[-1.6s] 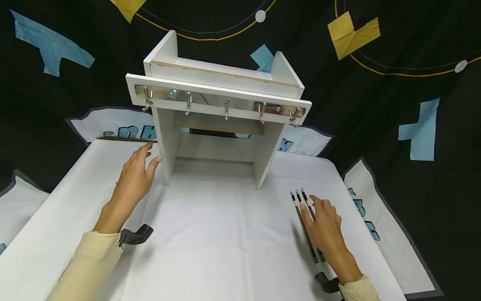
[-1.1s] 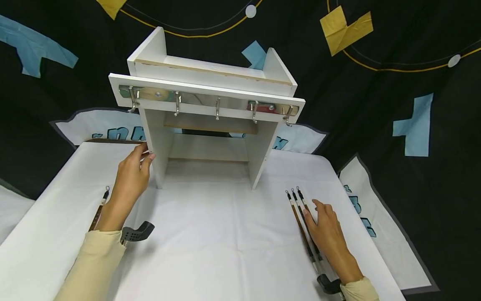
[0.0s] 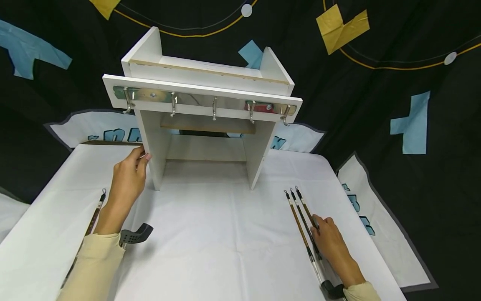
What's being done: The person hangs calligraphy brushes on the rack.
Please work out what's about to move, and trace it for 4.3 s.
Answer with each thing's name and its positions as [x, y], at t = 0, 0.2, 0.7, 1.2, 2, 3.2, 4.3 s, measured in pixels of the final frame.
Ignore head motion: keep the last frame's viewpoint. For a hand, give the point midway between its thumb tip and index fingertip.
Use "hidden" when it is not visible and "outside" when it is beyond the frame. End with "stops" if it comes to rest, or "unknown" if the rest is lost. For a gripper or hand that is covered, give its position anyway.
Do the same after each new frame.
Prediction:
dark brown calligraphy brush: [314, 223] [314, 224] [314, 224] [315, 224] [320, 196] [297, 180] [293, 178]
right hand: [306, 222] [306, 222] [306, 222] [306, 222] [314, 202] [293, 192] [287, 187]

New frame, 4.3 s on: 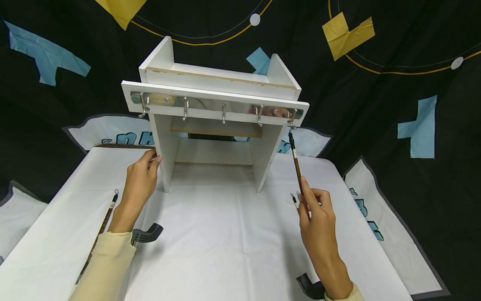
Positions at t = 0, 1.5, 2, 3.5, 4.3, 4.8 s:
dark brown calligraphy brush: [300, 180] [280, 169] [276, 165] stops
right hand: [294, 189] [271, 174] [268, 169] [304, 218] [305, 229] [306, 230]

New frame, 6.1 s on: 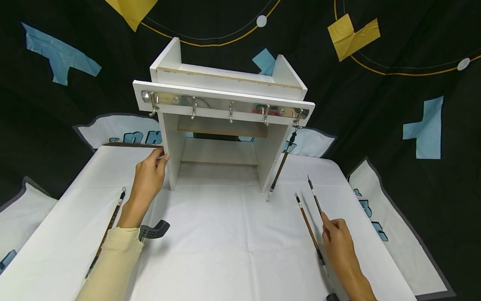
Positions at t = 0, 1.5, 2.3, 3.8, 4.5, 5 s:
black calligraphy brush: [325, 222] [288, 180] [281, 179] [271, 174] [261, 166] [256, 161]
right hand: [316, 220] [284, 190] [278, 190] [265, 186] [253, 176] [247, 170]

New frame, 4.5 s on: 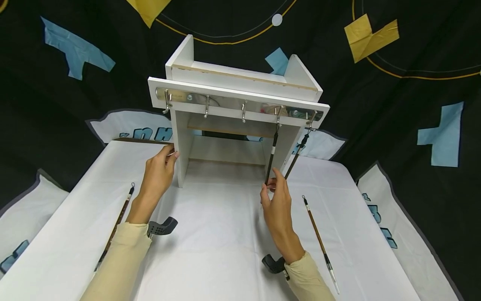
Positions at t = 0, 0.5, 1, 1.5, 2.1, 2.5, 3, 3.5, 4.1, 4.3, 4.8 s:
right hand: [262, 177] [256, 170] [255, 169] [263, 171] [294, 185] [308, 205] [309, 221] [308, 225] stops

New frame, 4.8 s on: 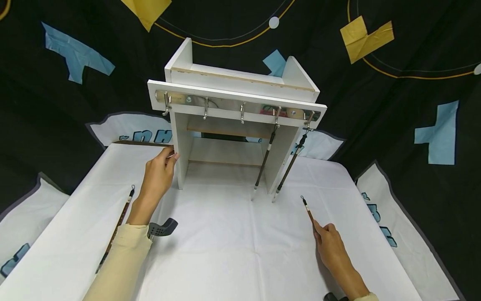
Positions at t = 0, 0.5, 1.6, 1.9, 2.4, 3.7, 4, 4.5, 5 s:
reddish-brown calligraphy brush: [319, 238] [321, 239] [318, 218] [315, 211] [293, 198] [259, 174] [259, 175] [257, 173] [251, 173]
right hand: [308, 227] [311, 229] [310, 214] [307, 210] [287, 196] [254, 177] [254, 177] [251, 175] [245, 175]

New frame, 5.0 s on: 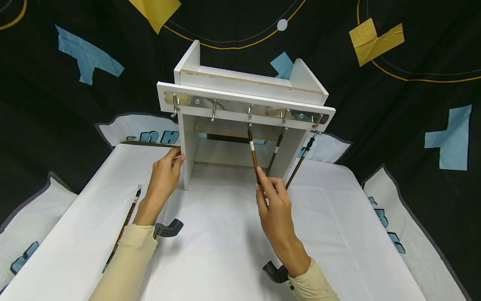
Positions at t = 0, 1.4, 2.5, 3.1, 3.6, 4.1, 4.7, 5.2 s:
reddish-brown calligraphy brush: [258, 175] [242, 162] stops
right hand: [251, 178] [236, 166] [320, 152] [288, 160] [284, 163] stops

